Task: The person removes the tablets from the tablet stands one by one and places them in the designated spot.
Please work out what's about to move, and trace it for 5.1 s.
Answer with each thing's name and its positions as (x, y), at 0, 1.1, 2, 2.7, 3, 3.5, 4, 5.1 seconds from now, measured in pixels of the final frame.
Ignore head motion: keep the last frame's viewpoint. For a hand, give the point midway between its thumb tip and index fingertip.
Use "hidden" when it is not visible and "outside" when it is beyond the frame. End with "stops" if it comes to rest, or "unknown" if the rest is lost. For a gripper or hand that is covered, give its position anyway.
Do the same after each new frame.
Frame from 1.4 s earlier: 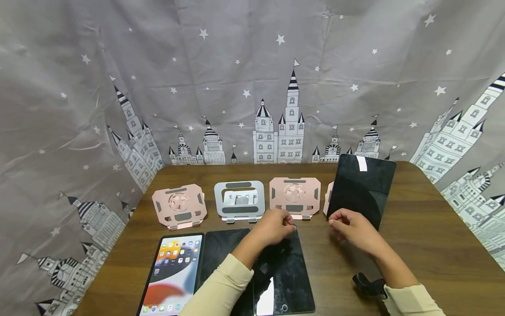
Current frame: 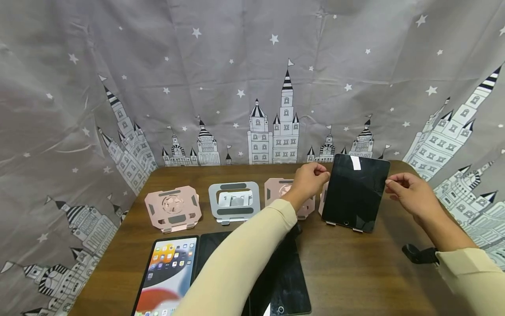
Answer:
black tablet: (355, 193) (356, 193) (357, 195) (344, 210) (338, 222) (332, 236) (333, 250) (329, 267)
left hand: (330, 173) (335, 170) (334, 173) (320, 189) (313, 200) (306, 214) (303, 228) (297, 246)
right hand: (390, 181) (386, 181) (390, 182) (375, 192) (366, 199) (357, 213) (353, 225) (347, 244)

